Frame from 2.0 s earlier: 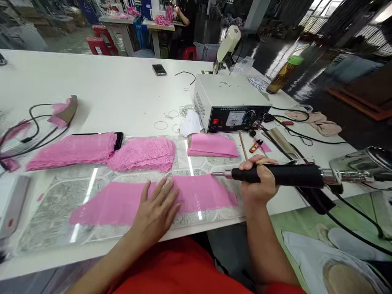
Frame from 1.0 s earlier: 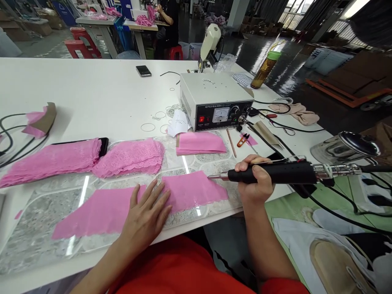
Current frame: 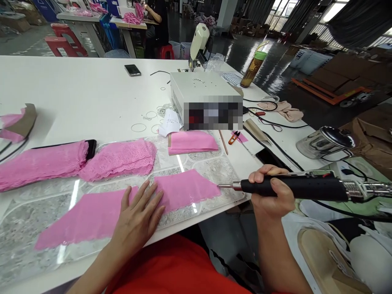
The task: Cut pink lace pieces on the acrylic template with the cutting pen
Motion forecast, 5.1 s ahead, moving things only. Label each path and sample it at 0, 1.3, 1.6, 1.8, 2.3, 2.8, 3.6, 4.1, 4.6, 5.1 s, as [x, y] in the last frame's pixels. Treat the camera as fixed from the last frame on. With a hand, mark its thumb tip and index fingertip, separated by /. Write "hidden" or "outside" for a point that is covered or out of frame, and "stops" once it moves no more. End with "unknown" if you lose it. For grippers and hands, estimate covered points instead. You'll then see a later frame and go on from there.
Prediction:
black cutting pen with metal tip: [297, 187] [228, 209] stops
pink lace panel with fabric backing: [185, 189] [174, 194] [142, 194] [126, 209] [105, 220] [103, 225] [23, 152] hidden hidden hidden
pink lace panel with fabric backing: [88, 218] [88, 218] [88, 218] [88, 218] hidden hidden [15, 157] hidden hidden hidden
sheer pink lace piece: hidden hidden hidden hidden hidden hidden hidden [120, 160] [121, 162] [117, 168]
left hand: [160, 205]/[165, 192] [200, 185]/[200, 187] [108, 187]/[110, 190] [79, 206]/[78, 212] [44, 237]/[49, 239] [38, 262]/[48, 246] outside [82, 184]/[85, 183] [86, 171]/[91, 178] [54, 205]/[67, 207]

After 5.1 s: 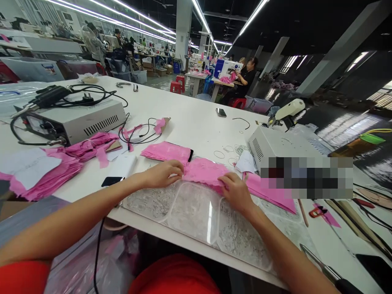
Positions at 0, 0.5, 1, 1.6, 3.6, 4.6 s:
sheer pink lace piece: [203, 172] [188, 202] stops
sheer pink lace piece: hidden [200, 170] [202, 170] [196, 170] [250, 225] [250, 225]
plain pink fabric piece: hidden hidden hidden hidden [275, 188] [268, 208]
left hand: [180, 177]/[181, 182] [183, 178]/[184, 178] [187, 169]/[186, 175] [186, 167]/[187, 167] unknown
right hand: [222, 184]/[215, 182] [206, 182]/[203, 181] [205, 177]/[202, 178] [200, 166]/[198, 167] [289, 203]/[283, 203] [287, 225]/[281, 220]

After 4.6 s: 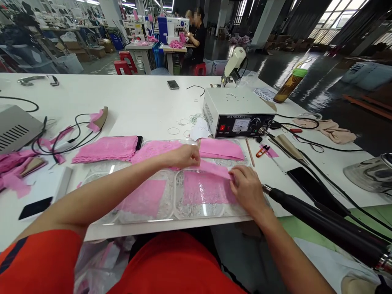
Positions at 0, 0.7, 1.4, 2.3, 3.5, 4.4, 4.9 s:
plain pink fabric piece: [214, 170] [211, 191] [211, 191] [216, 190] [200, 198] stops
plain pink fabric piece: hidden [212, 189] [213, 189] [211, 182] [206, 185] [134, 191] [151, 199]
left hand: [197, 163]/[196, 167] [192, 195]/[191, 201] [191, 195]/[189, 201] [193, 196]/[189, 200] [194, 194]/[194, 197] [133, 170]/[139, 185] [126, 196]/[137, 187]
right hand: [232, 177]/[227, 174] [238, 201]/[231, 195] [243, 207]/[232, 195] [203, 200]/[197, 200] [219, 195]/[214, 191] [133, 185]/[121, 186] [170, 195]/[172, 198]

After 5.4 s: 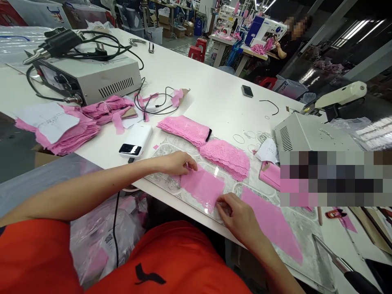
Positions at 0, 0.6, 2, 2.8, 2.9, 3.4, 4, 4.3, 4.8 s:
black cutting pen with metal tip: [364, 285] [364, 285] [364, 285] [364, 285] [364, 285] [364, 285] [364, 285] [364, 285] outside
plain pink fabric piece: [273, 220] [273, 220] [272, 213] [262, 210] [261, 210] [258, 210] stops
plain pink fabric piece: [202, 187] [203, 187] [195, 163] stops
left hand: [184, 170]/[196, 172] [185, 181]/[188, 182] [240, 196]/[255, 203] [247, 211]/[263, 209] [248, 211]/[263, 209] [248, 211]/[262, 210] [273, 228]/[288, 227] stops
right hand: [220, 203]/[218, 205] [213, 205]/[211, 209] [324, 271]/[316, 259] [309, 243]/[301, 238] [308, 242]/[300, 240] [308, 240]/[302, 240] [312, 257]/[311, 246] [319, 261]/[317, 250] [374, 293]/outside

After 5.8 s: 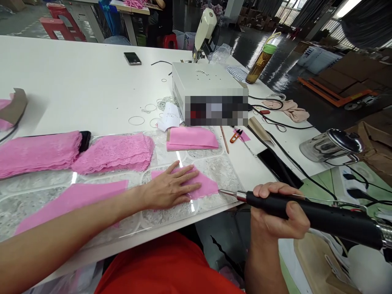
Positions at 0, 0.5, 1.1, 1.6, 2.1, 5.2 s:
black cutting pen with metal tip: [312, 215] [309, 212] [322, 217] [277, 222] [208, 237] hidden
right hand: [289, 201]/[281, 195] [285, 200]/[278, 194] [292, 203]/[286, 195] [274, 217]/[266, 200] [207, 221]/[200, 208] unknown

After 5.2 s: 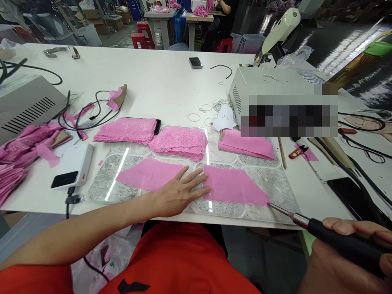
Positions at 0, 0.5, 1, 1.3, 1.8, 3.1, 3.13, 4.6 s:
black cutting pen with metal tip: hidden hidden hidden [304, 227] [293, 224] [292, 225] [291, 224] [236, 213]
left hand: [190, 195]/[210, 189] [188, 194]/[209, 185] [189, 196]/[210, 186] [191, 196]/[210, 186] [191, 196]/[210, 187] [192, 196]/[211, 190] [192, 197]/[211, 190] [161, 212]/[173, 195]

